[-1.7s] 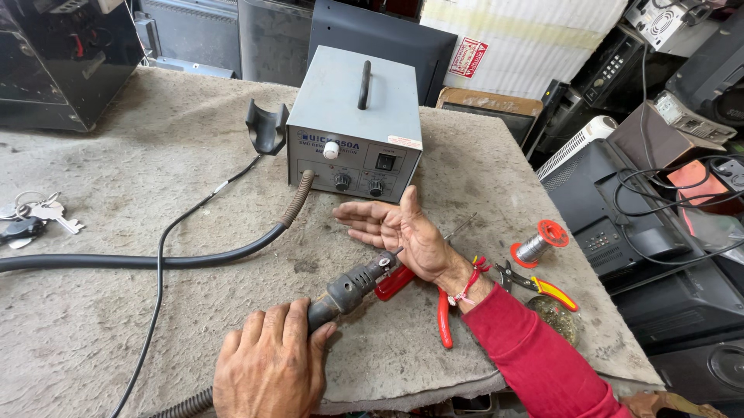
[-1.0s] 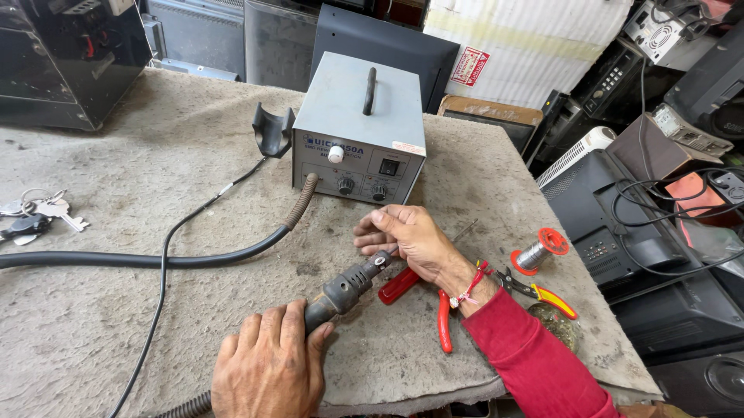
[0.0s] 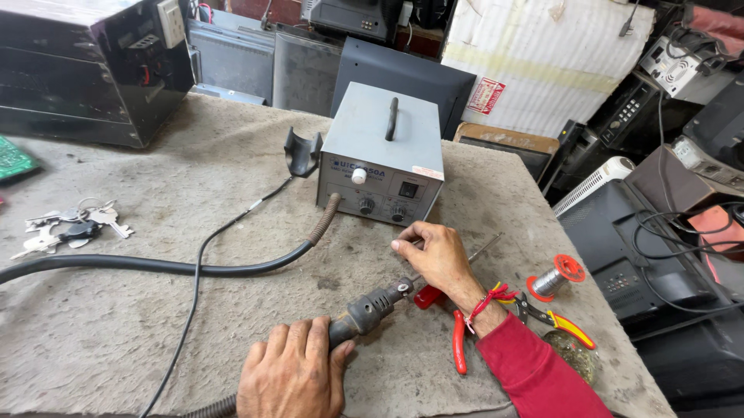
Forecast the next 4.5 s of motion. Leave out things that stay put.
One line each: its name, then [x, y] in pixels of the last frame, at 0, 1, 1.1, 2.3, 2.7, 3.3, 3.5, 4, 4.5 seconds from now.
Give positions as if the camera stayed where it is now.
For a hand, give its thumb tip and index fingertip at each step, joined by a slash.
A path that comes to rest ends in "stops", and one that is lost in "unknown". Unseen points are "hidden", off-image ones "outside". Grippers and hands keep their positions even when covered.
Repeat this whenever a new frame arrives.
right hand: [397, 244]/[403, 244] [414, 223]/[419, 209] [413, 225]/[413, 210] [406, 224]/[414, 216] [406, 228]/[411, 211] [427, 226]/[404, 214] [411, 229]/[412, 213] [413, 224]/[405, 213] [410, 223]/[419, 215]

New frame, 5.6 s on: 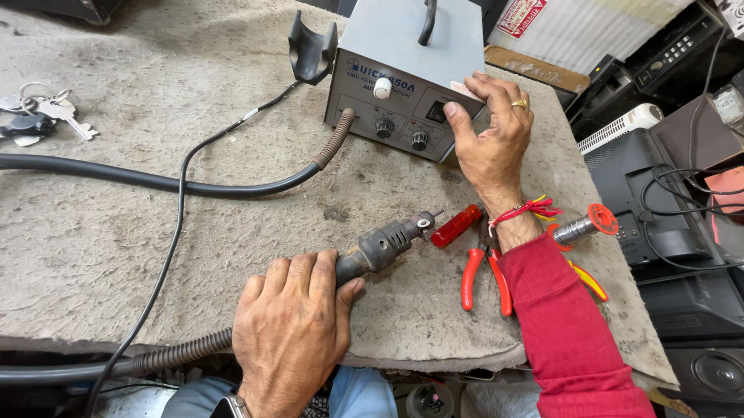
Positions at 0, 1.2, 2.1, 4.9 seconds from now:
right hand: [450, 107]/[469, 85] [450, 119]/[468, 82] [389, 95]/[373, 91] [439, 118]/[456, 119]

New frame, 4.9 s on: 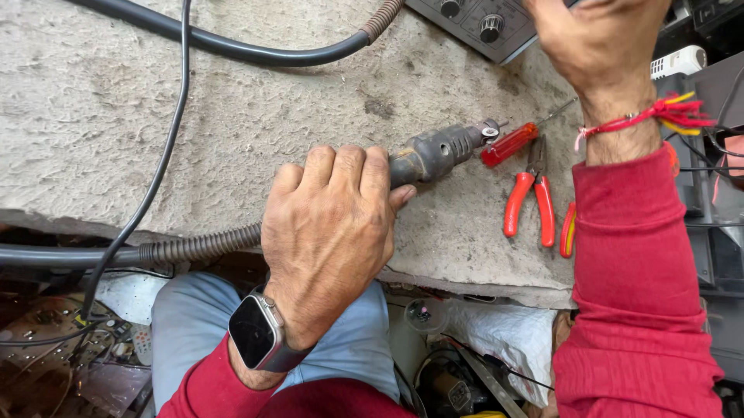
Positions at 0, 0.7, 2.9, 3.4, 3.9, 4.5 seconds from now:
right hand: [533, 5]/[553, 11] [487, 56]/[504, 47] unknown

